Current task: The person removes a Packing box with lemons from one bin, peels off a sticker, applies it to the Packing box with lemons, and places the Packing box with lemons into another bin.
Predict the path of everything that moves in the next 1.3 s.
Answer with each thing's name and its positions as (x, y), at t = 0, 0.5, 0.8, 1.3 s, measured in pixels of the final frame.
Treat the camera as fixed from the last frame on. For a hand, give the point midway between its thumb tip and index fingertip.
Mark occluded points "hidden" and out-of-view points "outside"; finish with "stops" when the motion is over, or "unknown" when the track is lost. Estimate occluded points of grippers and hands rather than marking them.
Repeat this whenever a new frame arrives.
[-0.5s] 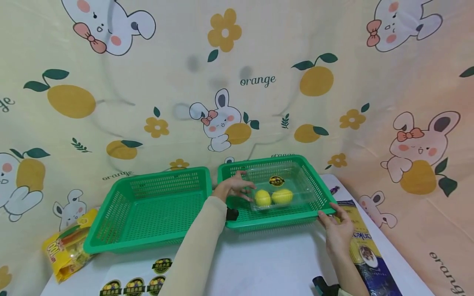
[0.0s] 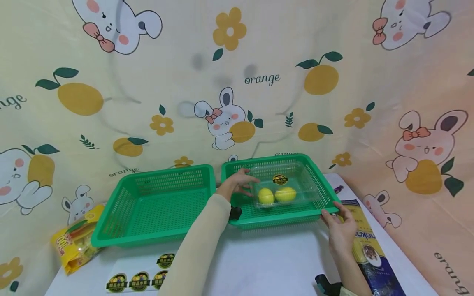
left hand: (258, 175) (251, 167) (247, 161) unknown

